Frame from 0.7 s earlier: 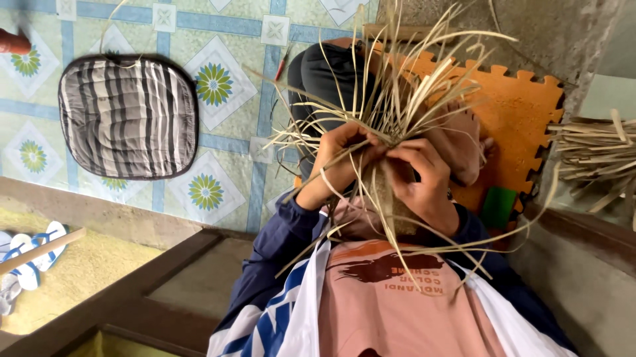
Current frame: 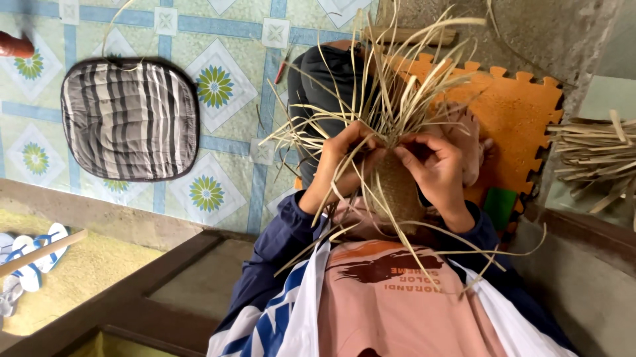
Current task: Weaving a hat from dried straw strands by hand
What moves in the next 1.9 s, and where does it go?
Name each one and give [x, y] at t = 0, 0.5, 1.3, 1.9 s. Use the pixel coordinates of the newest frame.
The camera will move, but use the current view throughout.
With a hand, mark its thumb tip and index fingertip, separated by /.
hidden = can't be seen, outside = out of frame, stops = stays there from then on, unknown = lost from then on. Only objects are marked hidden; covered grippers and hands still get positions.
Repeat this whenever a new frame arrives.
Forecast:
left hand: [382, 150]/[374, 146] [385, 145]/[379, 137] [386, 151]/[389, 144] [382, 153]/[389, 143]
right hand: [398, 151]/[405, 144] [392, 151]/[393, 148] [397, 144]/[391, 143] [393, 147]/[402, 136]

